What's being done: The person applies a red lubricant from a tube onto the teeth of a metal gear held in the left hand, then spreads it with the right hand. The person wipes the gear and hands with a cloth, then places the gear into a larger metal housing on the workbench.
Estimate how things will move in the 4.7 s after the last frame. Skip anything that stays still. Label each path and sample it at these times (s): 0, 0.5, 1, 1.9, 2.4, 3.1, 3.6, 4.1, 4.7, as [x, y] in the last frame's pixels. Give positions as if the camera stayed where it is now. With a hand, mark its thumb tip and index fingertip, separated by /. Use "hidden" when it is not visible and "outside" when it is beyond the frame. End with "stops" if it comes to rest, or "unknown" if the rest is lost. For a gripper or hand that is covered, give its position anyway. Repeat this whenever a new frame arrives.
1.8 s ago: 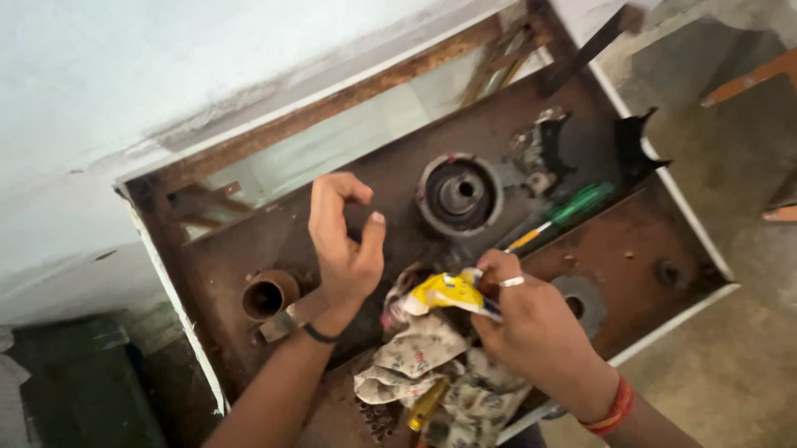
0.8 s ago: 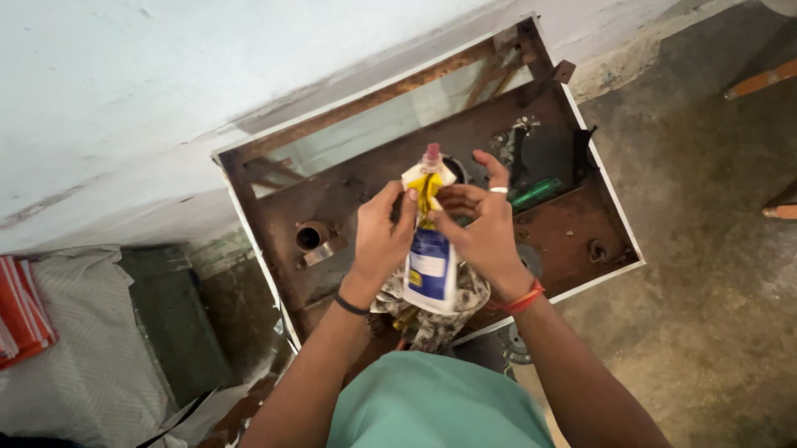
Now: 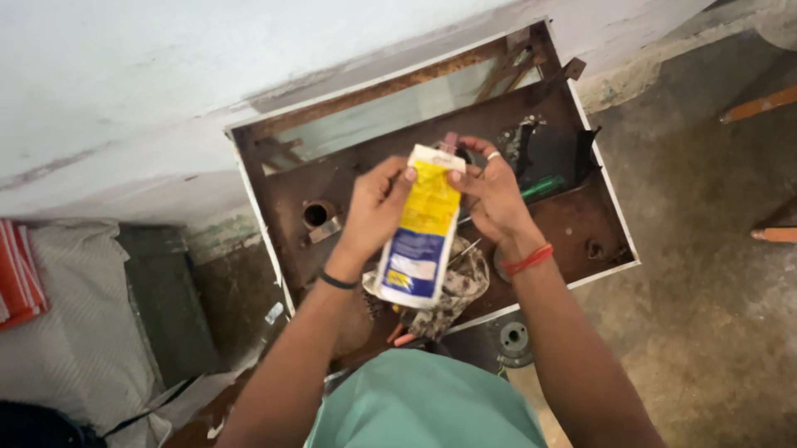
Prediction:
yellow and blue lubricant tube: [421, 225] [291, 151] [300, 172] [285, 208] stops
stained floral cloth: [448, 292] [429, 261] [465, 265] [482, 224] [456, 212] [453, 212] [418, 214] [416, 207] [454, 204]
left hand: [411, 174]/[421, 175] [238, 143]/[245, 141] [269, 167]/[266, 169] [457, 221]/[435, 169] [377, 162]/[420, 180] [428, 158]/[440, 196] [375, 139]/[410, 144] [377, 135]/[404, 129] [384, 151]/[476, 131]
right hand: [454, 169]/[466, 138] [469, 286]/[464, 256] [523, 259]/[514, 256] [550, 176]/[526, 183] [456, 211]/[421, 218] [517, 195]/[429, 198] [568, 187]/[494, 173] [472, 240]/[462, 239] [441, 239]/[450, 202]

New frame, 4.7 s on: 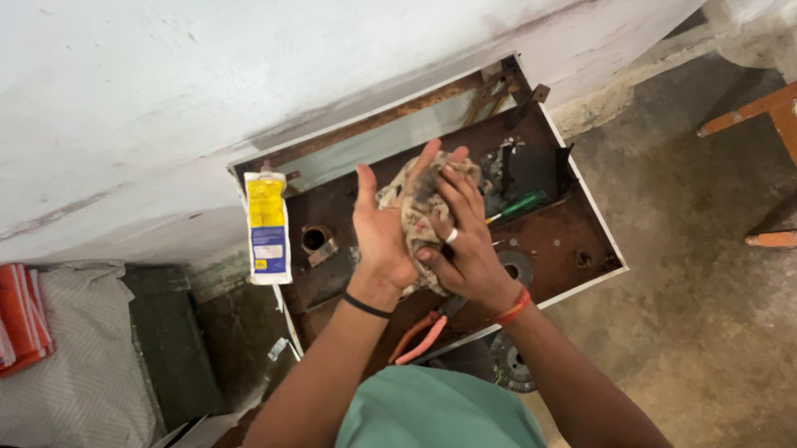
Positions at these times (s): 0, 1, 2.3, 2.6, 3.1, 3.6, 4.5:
stained floral cloth: [423, 218] [431, 224] [455, 228] [447, 236] [443, 243] [442, 231] [437, 245]
left hand: [355, 170]/[440, 148] [358, 173]/[431, 146] [366, 173]/[375, 204] [390, 212]/[390, 221] [421, 229]/[409, 202] [415, 205]/[415, 190] [317, 169]/[404, 145]
right hand: [413, 252]/[421, 216] [430, 183]/[438, 152] [554, 223]/[536, 208] [551, 225]/[537, 232] [471, 187]/[425, 204] [493, 179]/[410, 212] [533, 192]/[464, 181]

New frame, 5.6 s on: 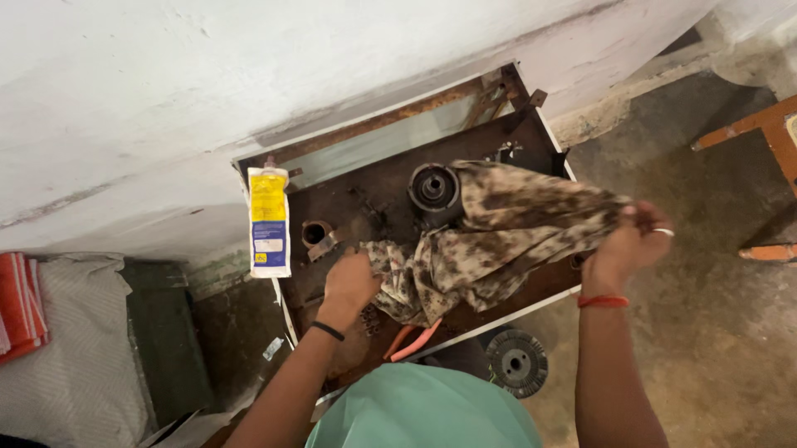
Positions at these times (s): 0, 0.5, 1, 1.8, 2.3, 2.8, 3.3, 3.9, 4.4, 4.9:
stained floral cloth: [479, 243] [507, 235] [519, 234] [529, 236] [529, 248] [522, 244] [512, 245] [521, 243] [518, 242] [514, 249]
left hand: [380, 277]/[363, 260] [399, 241]/[408, 248] [323, 173]/[409, 151] [383, 177]/[384, 167] [367, 172]/[371, 162] [403, 231]/[401, 255] [327, 186]/[347, 226] [437, 229]/[435, 223] [431, 228]/[433, 234] [406, 203]/[407, 204]
right hand: [629, 209]/[638, 206] [430, 291]/[427, 247] [425, 240]/[404, 211] [418, 249]/[399, 232] [406, 284]/[388, 277] [431, 250]/[389, 249] [488, 216]/[434, 237] [511, 188]/[463, 146] [502, 187]/[460, 154] [547, 185]/[475, 147]

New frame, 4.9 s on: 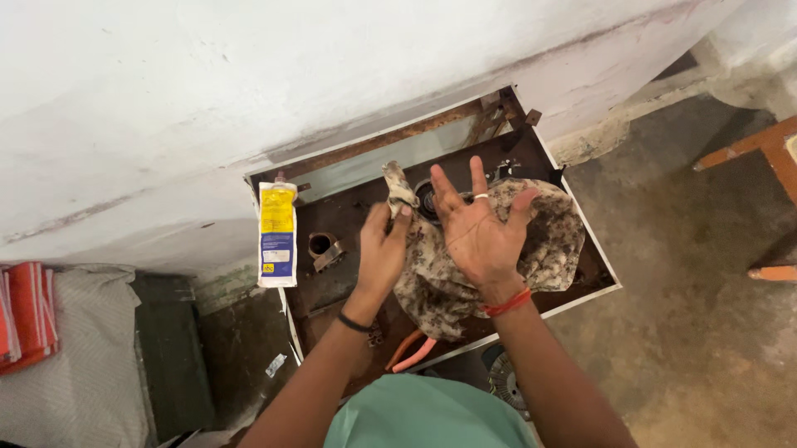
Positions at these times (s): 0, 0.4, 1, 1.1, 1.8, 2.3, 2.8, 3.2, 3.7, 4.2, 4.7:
left hand: [406, 210]/[407, 211] [423, 220]/[426, 209] [403, 210]/[413, 207] [415, 214]/[426, 205] [376, 198]/[431, 204] [354, 192]/[410, 188] [340, 183]/[411, 166] [336, 191]/[401, 176] [440, 230]/[443, 185] [436, 259]/[449, 198] [413, 259]/[437, 200]
right hand: [541, 193]/[473, 157] [467, 213]/[435, 185] [411, 238]/[413, 201] [419, 245]/[418, 199] [421, 237]/[410, 222] [405, 242]/[398, 233] [411, 255]/[409, 245] [412, 238]/[413, 227] [454, 183]/[450, 174] [452, 169]/[447, 163] [416, 251]/[404, 261]

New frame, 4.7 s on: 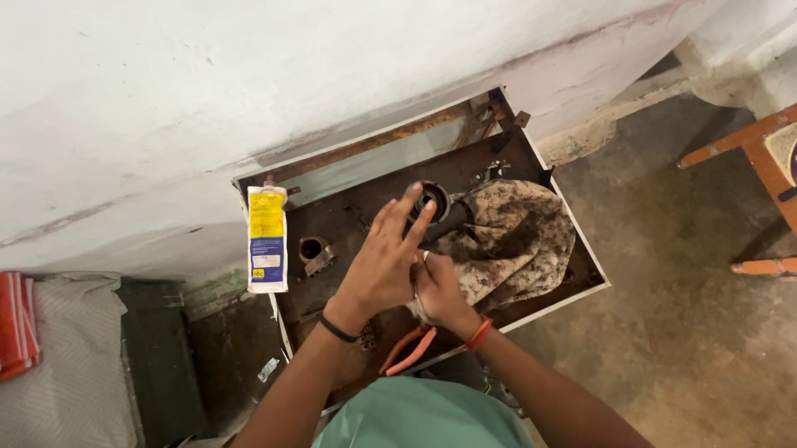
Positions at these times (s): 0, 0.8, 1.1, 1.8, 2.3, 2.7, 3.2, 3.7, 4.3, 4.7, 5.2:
stained floral cloth: [504, 245] [497, 251] [496, 254] [495, 284] [383, 324] stops
left hand: [410, 263]/[432, 204] [357, 203]/[390, 190] [402, 281]/[404, 268] [466, 320]/[463, 265] [329, 325]/[328, 314] [266, 311]/[269, 319] [263, 315]/[272, 323] [262, 315]/[270, 326] [267, 313]/[273, 321] stops
right hand: [412, 255]/[401, 265] [399, 306]/[394, 282] [530, 218]/[545, 186] [473, 320]/[463, 281] [453, 208]/[440, 189] [442, 202]/[432, 190] [439, 210]/[438, 190] [440, 215]/[444, 188] [429, 210]/[438, 190] [430, 210]/[432, 188] [430, 215]/[431, 189]

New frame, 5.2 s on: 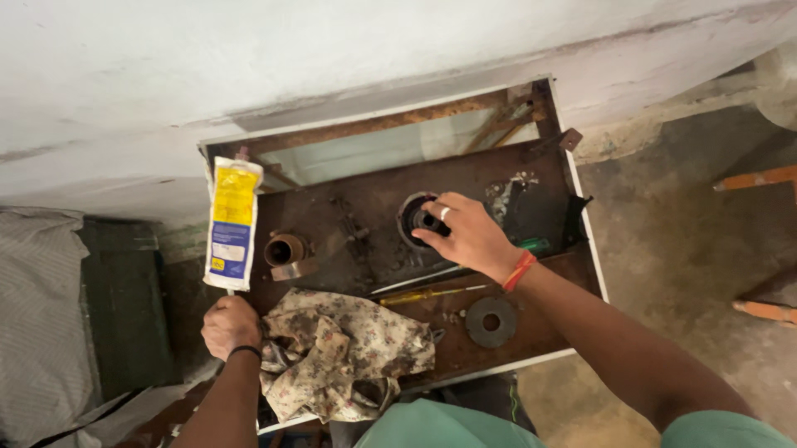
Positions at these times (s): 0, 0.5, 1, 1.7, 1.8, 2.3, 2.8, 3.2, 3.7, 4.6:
grey metal cover disc with center hole: [491, 321] [488, 322] [485, 322] [477, 243] [464, 237] [431, 219] [429, 223] [425, 222] [463, 203] [428, 218]
right hand: [415, 236]/[422, 205] [478, 343]/[500, 296] [471, 350]/[493, 288] [466, 281]/[504, 216] [451, 273]/[493, 212] [419, 252]/[456, 206] [419, 255]/[455, 213] [420, 254]/[449, 205] [459, 234]/[491, 176] [419, 247]/[439, 183]

